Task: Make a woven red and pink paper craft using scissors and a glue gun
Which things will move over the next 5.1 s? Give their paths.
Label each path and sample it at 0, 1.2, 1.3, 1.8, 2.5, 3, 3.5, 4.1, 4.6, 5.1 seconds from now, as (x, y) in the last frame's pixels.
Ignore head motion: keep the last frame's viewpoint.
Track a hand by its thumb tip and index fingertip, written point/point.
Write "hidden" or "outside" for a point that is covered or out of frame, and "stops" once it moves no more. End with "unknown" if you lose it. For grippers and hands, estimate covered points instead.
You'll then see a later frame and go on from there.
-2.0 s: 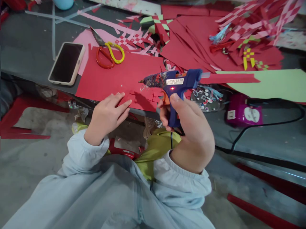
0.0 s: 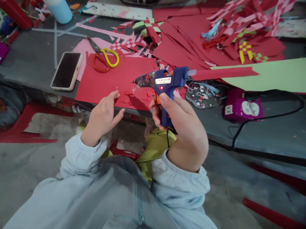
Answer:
blue hot glue gun: (164, 86) (166, 86) (166, 86) (169, 85) (165, 85) (163, 85) (161, 84) (162, 83) (161, 83) (150, 97)
left hand: (124, 111)/(120, 92) (129, 118)/(133, 104) (129, 119)/(134, 104) (132, 122)/(136, 105) (129, 120)/(138, 104) (126, 115)/(128, 101) (121, 116)/(123, 95) (123, 110)/(124, 101) (122, 110)/(123, 97) (125, 110)/(123, 96)
right hand: (158, 92)/(151, 108) (161, 92)/(153, 109) (161, 91)/(153, 107) (163, 91)/(155, 106) (159, 92)/(153, 106) (157, 91)/(152, 106) (155, 90)/(150, 105) (156, 89)/(150, 104) (155, 88)/(149, 105) (145, 103)/(148, 118)

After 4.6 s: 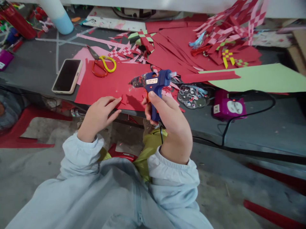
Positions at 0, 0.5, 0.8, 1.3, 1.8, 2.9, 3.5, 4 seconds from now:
blue hot glue gun: (153, 85) (145, 98) (141, 100) (140, 99) (141, 100) (143, 100) (144, 101) (157, 90)
red paper cutout with pointed strips: (124, 100) (121, 104) stops
right hand: (147, 90)/(143, 105) (139, 103)/(143, 118) (137, 104)/(140, 119) (136, 104)/(141, 119) (136, 106)/(142, 120) (137, 106)/(144, 120) (140, 106)/(144, 120) (152, 96)/(152, 111)

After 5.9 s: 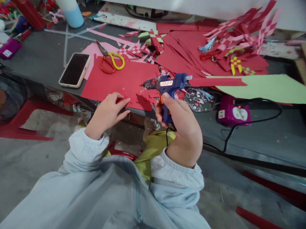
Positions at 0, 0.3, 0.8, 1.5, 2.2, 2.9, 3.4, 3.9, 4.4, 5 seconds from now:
blue hot glue gun: (166, 87) (166, 87) (170, 85) (190, 92) (263, 138) (245, 124) (260, 131) (253, 137) stops
red paper cutout with pointed strips: (128, 102) (128, 101) (120, 96) (120, 96) (120, 96) (120, 96) (120, 96) (120, 96) (121, 96) (115, 91)
left hand: (128, 111)/(128, 100) (129, 113)/(130, 102) (121, 103)/(122, 95) (121, 114)/(118, 115) (154, 139)/(142, 142) (165, 139)/(167, 136) (164, 138)/(155, 138) (116, 95)/(115, 84) (117, 95)/(115, 93) (111, 90)/(107, 91)
right hand: (160, 92)/(156, 107) (160, 92)/(156, 107) (165, 89)/(159, 105) (180, 104)/(184, 104) (260, 149)/(277, 156) (250, 134)/(268, 138) (274, 143)/(258, 146) (149, 93)/(158, 106) (132, 70)/(136, 82) (131, 78)/(130, 92)

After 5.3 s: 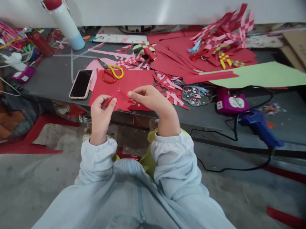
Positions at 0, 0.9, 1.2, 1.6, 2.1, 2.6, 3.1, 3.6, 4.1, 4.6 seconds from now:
red paper cutout with pointed strips: (121, 100) (93, 102) (83, 103) (107, 109) (113, 110) (113, 109) (112, 109) (102, 106) (112, 106) (121, 113)
left hand: (117, 99)/(113, 101) (94, 100)/(92, 102) (85, 100)/(85, 105) (107, 105)/(104, 108) (114, 106)/(111, 109) (111, 106)/(109, 108) (110, 106)/(108, 108) (104, 103)/(101, 106) (117, 106)/(112, 108) (130, 116)/(127, 110)
right hand: (124, 93)/(129, 102) (128, 121)/(129, 120) (128, 127)/(129, 127) (120, 107)/(122, 104) (119, 111)/(126, 111) (122, 111)/(127, 112) (123, 112)/(128, 114) (128, 124)/(133, 124) (127, 95)/(125, 95) (124, 105)/(129, 106)

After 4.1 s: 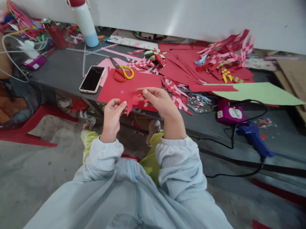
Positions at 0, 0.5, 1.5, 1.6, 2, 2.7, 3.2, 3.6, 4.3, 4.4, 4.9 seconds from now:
red paper cutout with pointed strips: (128, 99) (134, 107) (130, 116) (133, 119) (139, 116) (146, 93) (172, 74) (188, 61) (181, 62) (181, 63) (181, 67)
red and pink woven paper piece: (137, 65) (137, 65) (137, 65) (137, 65) (137, 65) (137, 65) (137, 65) (137, 65) (138, 60) (138, 58) (134, 46)
left hand: (129, 102)/(122, 104) (139, 113)/(136, 107) (133, 119)/(127, 116) (137, 122)/(129, 120) (141, 118)/(130, 120) (144, 88)/(133, 90) unknown
right hand: (140, 92)/(135, 93) (135, 102)/(138, 103) (141, 115)/(135, 106) (139, 117)/(134, 110) (143, 115)/(141, 111) (152, 76)/(145, 84) (174, 69)/(171, 73) (190, 61)/(186, 67) (183, 61)/(181, 68) (183, 62)/(181, 69) (186, 66)/(184, 71)

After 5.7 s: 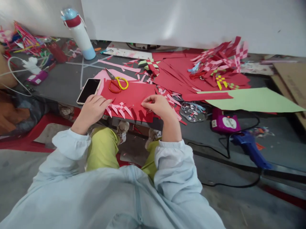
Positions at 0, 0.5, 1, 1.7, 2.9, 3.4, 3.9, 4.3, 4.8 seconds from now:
red paper cutout with pointed strips: (140, 106) (138, 107) (138, 107) (136, 110) (141, 104) stops
red paper cutout with pointed strips: hidden hidden hidden hidden (159, 107) (157, 105) (155, 107) (155, 108) (146, 115)
left hand: (105, 107)/(112, 101) (114, 114)/(120, 109) (120, 115)/(125, 113) (120, 116)/(125, 114) (143, 120)/(150, 122) (145, 121)/(150, 124) (143, 120)/(149, 124) (141, 116)/(144, 113) (145, 120)/(144, 114)
right hand: (142, 104)/(143, 105) (140, 106)/(141, 106) (142, 106)/(141, 101) (145, 111)/(138, 112) (166, 105)/(164, 104) (156, 103)/(153, 103) (150, 105)/(151, 104) (156, 103)/(158, 104) (145, 111)/(148, 111)

